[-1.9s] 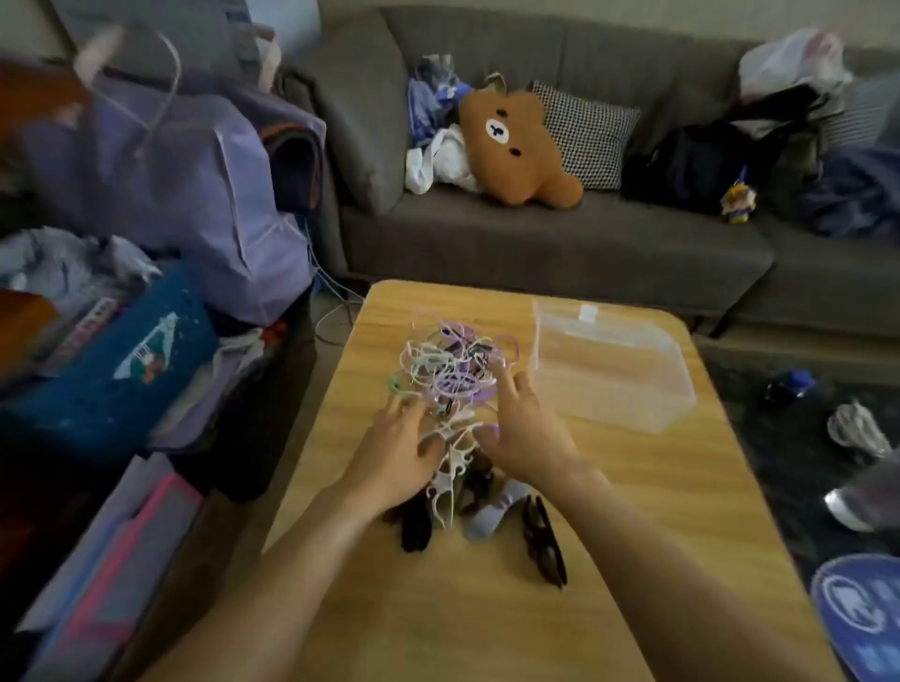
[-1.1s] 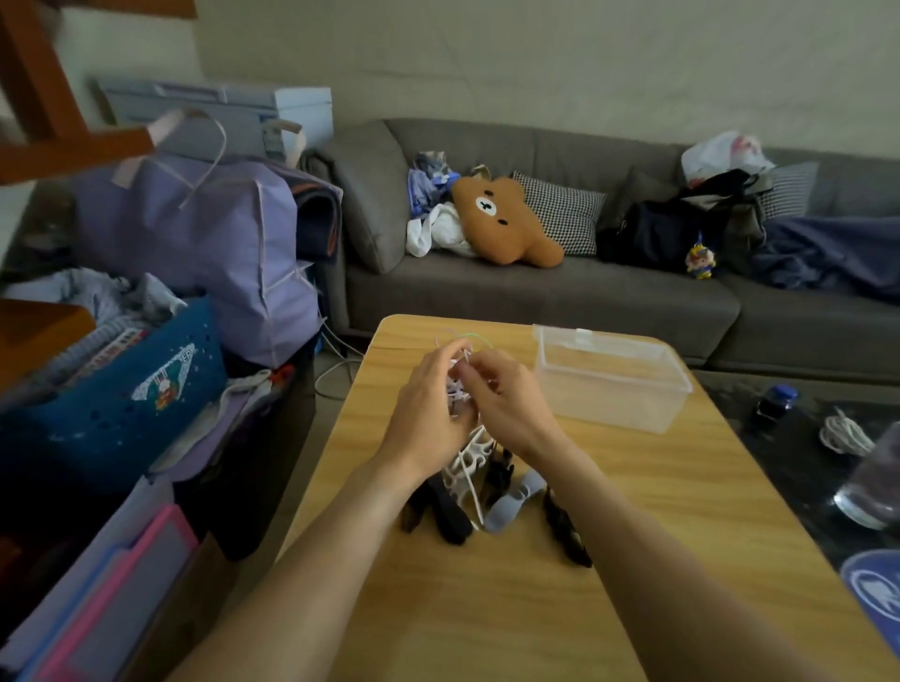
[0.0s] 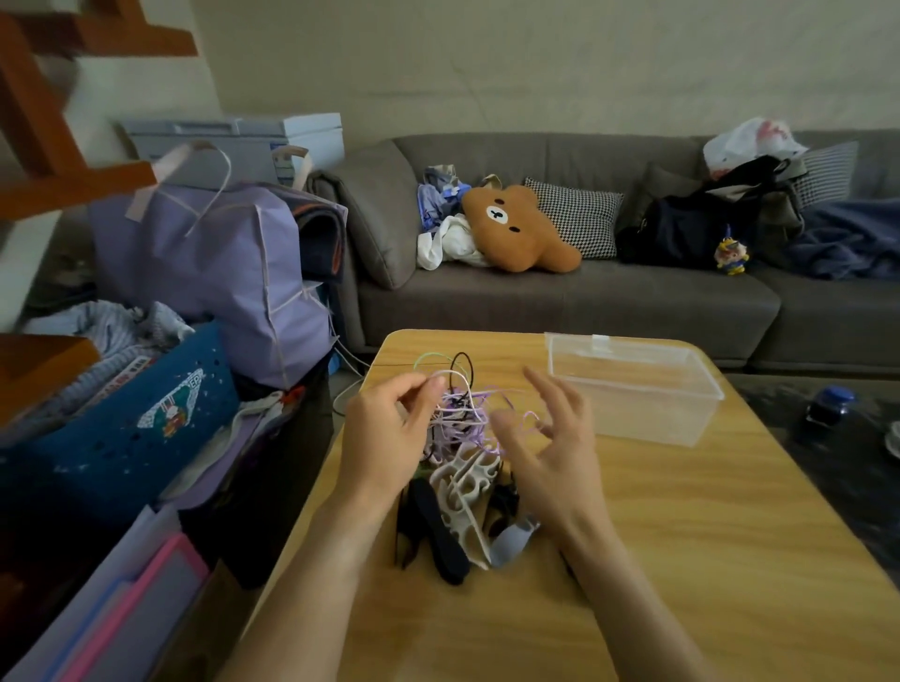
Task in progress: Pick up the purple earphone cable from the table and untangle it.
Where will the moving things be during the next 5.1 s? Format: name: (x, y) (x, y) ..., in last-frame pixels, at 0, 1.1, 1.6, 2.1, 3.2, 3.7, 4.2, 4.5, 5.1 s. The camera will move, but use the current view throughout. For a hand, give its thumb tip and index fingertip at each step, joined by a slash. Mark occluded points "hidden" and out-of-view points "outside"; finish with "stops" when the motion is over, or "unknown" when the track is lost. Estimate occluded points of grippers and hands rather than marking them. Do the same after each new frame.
tangled purple and white earphone cables: (457, 418) (460, 424) (468, 431) (455, 411) (484, 439) (464, 424) (466, 437) stops
left hand: (438, 380)/(444, 381) (466, 430)/(459, 412) (481, 430)/(465, 437) (440, 391)/(441, 377) (482, 416)/(487, 409) (464, 403)/(471, 375) (475, 432)/(462, 417) (467, 429)/(459, 417) (478, 435)/(449, 438)
right hand: (494, 411)/(517, 366) (549, 367)/(576, 406) (501, 401)/(538, 415) (521, 364)/(535, 395) (498, 388)/(484, 412) (557, 368)/(521, 380) (468, 415)/(479, 427) (464, 437)/(474, 440) (472, 405)/(474, 416)

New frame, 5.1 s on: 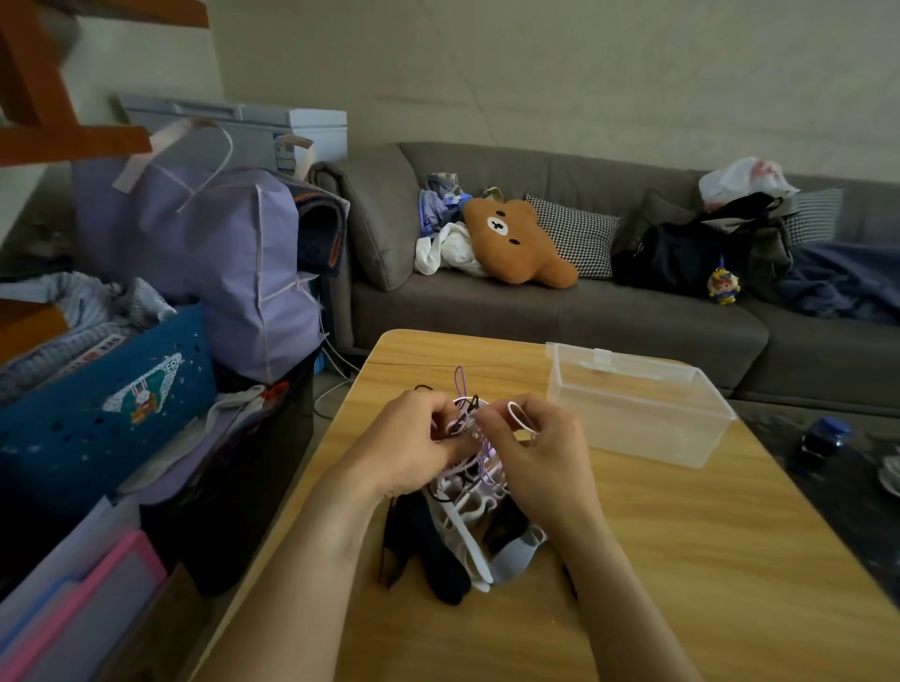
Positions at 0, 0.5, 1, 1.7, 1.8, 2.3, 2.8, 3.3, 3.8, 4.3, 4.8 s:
tangled purple and white earphone cables: (471, 443) (468, 451) (457, 451) (463, 429) (464, 426) (465, 429) (476, 462) (414, 437) (438, 451) (451, 406) (449, 402)
left hand: (485, 438)/(453, 440) (483, 459)/(481, 403) (466, 410)/(473, 401) (448, 381)/(449, 376) (442, 370)/(440, 372) (359, 370)/(355, 376) (497, 420)/(492, 419) (391, 381)/(398, 373) (446, 464)/(434, 420) (434, 373)/(448, 361) (440, 359)/(443, 349)
right hand: (481, 406)/(482, 417) (468, 426)/(473, 438) (465, 427)/(484, 444) (488, 405)/(492, 415) (501, 397)/(505, 410) (559, 381)/(561, 409) (526, 414)/(544, 390) (665, 382)/(667, 382) (568, 496)/(548, 455) (503, 395)/(506, 353) (494, 398)/(495, 397)

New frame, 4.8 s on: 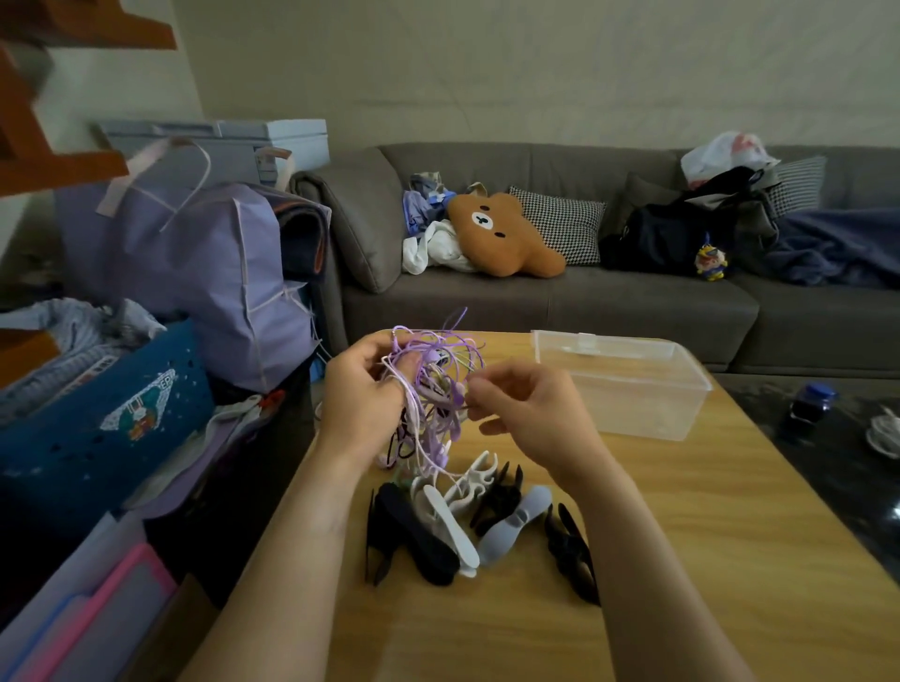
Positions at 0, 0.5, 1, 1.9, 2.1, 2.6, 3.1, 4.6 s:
tangled purple and white earphone cables: (426, 394) (447, 404) (426, 416) (398, 420) (457, 444) (456, 470) (453, 456) (459, 442)
left hand: (416, 353)/(417, 343) (435, 370)/(438, 360) (389, 376)/(396, 361) (486, 408)/(497, 430) (453, 349)/(475, 388) (491, 374)/(489, 414) (465, 391)/(474, 400) (477, 414)/(481, 399)
right hand: (469, 387)/(470, 385) (490, 402)/(495, 394) (632, 349)/(629, 342) (629, 327)/(590, 333) (642, 335)/(615, 340) (491, 392)/(483, 335) (604, 340)/(585, 350) (513, 400)/(512, 419)

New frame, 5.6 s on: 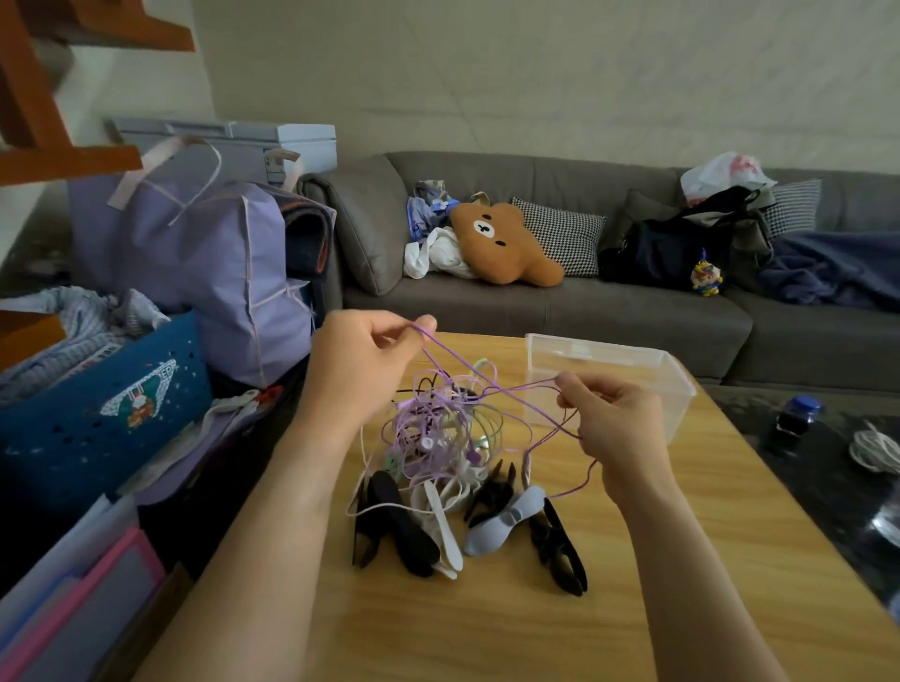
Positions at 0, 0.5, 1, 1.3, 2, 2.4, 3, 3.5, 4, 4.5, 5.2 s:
tangled purple and white earphone cables: (439, 429) (408, 464) (415, 473) (413, 457) (462, 426) (457, 418) (458, 428) (456, 423) (463, 430) (476, 430) (463, 430)
left hand: (425, 314)/(424, 340) (464, 326)/(441, 361) (511, 349)/(498, 364) (484, 342)/(475, 358) (476, 387)/(477, 355) (461, 376)/(462, 358) (463, 396)/(459, 367) (460, 374)/(468, 365) (465, 376)/(475, 355) (481, 399)/(487, 390) (465, 376)/(466, 367)
right hand: (567, 371)/(558, 380) (405, 427)/(422, 352) (417, 417)/(439, 432) (429, 406)/(431, 405) (491, 345)/(475, 362) (512, 338)/(491, 357) (513, 345)/(491, 365) (538, 343)/(519, 361) (530, 320)/(508, 339) (546, 305)/(519, 320) (500, 353)/(512, 315)

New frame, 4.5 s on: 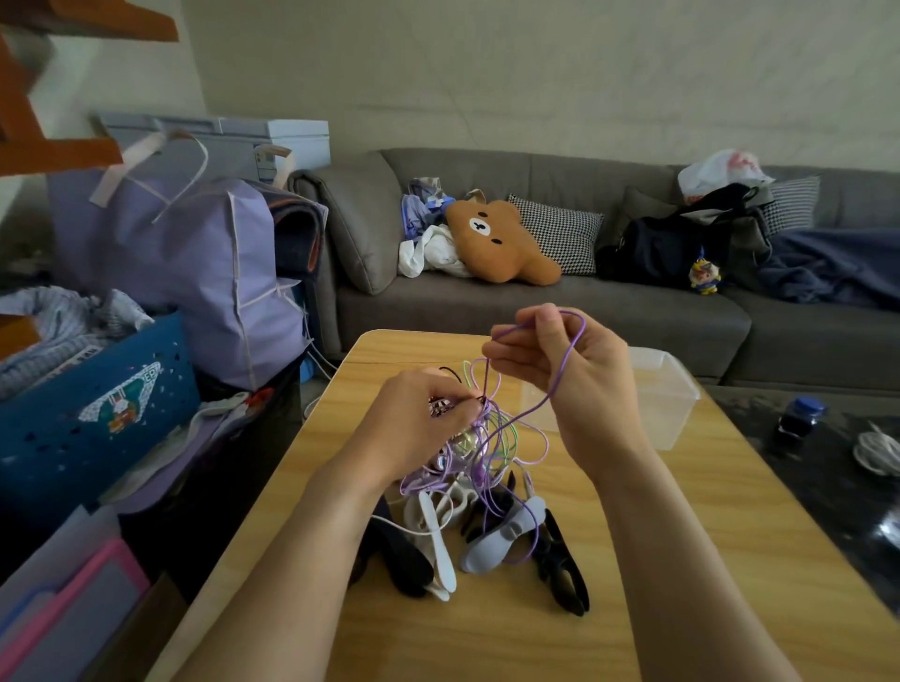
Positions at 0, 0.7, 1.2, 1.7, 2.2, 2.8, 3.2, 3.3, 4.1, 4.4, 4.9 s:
tangled purple and white earphone cables: (471, 439) (457, 438) (437, 450) (434, 453) (432, 459) (436, 468) (436, 465) (437, 461) (466, 432) (479, 437) (516, 434)
large grey-blue clip: (503, 534) (503, 534) (503, 534) (503, 534) (503, 534) (503, 534) (503, 534) (503, 534) (503, 534) (510, 519) (519, 497)
left hand: (476, 404)/(483, 396) (459, 381)/(460, 371) (443, 389)/(440, 392) (434, 374)/(432, 382) (439, 394)/(432, 400) (444, 392)/(436, 406) (442, 387)/(433, 404) (437, 384)/(433, 402) (408, 367)/(412, 394) (338, 283)/(350, 283) (547, 419)/(540, 435)
right hand: (544, 306)/(516, 322) (496, 356)/(508, 316) (448, 423)/(443, 398) (446, 421)/(448, 404) (442, 429)/(447, 414) (447, 434)/(447, 420) (450, 431)/(455, 433) (452, 429)/(459, 432) (482, 456)/(463, 377) (442, 570)/(433, 575) (564, 351)/(536, 356)

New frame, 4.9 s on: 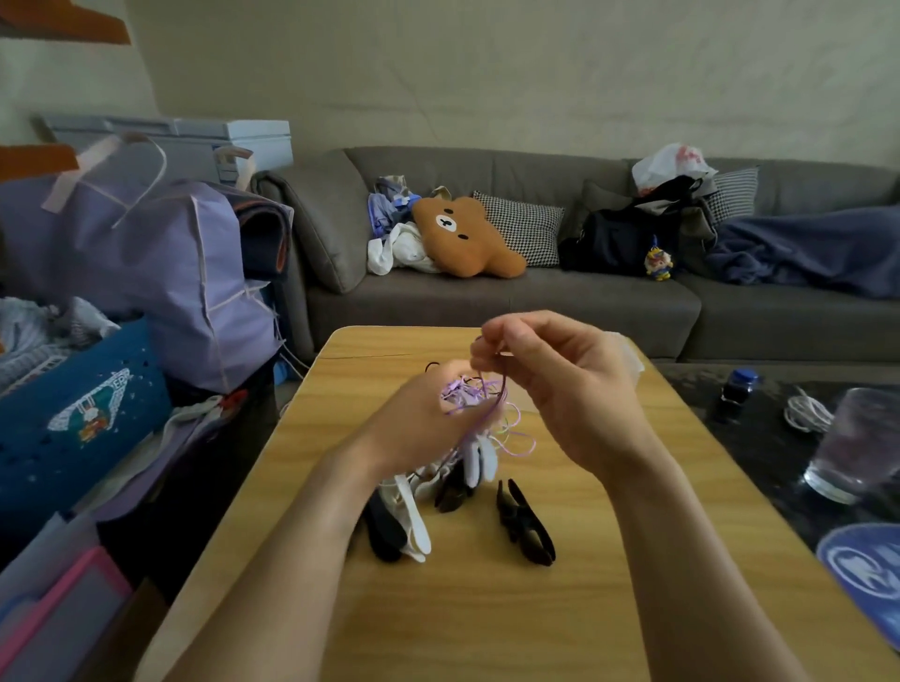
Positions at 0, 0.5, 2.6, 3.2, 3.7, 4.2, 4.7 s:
tangled purple and white earphone cables: (475, 405) (444, 404) (370, 389) (413, 405) (384, 408) (380, 419) (368, 430)
large black clip: (381, 527) (381, 527) (381, 527) (521, 544) (487, 559) stops
large white clip: (408, 516) (408, 516) (408, 516) (577, 557) (573, 568) stops
large white clip: (428, 465) (428, 465) (428, 465) (523, 492) (523, 472) stops
large grey-blue clip: (480, 458) (431, 492) (575, 498) stops
left hand: (504, 392)/(498, 406) (428, 311)/(454, 346) (333, 406)/(337, 426) (422, 450)/(426, 479) (281, 398)/(299, 429) (259, 481)/(245, 416) (362, 421)/(365, 443)
right hand: (510, 328)/(487, 334) (446, 458)/(463, 438) (386, 463)/(376, 386) (458, 435)/(459, 420) (333, 470)/(331, 459) (406, 421)/(411, 451) (368, 416)/(358, 426)

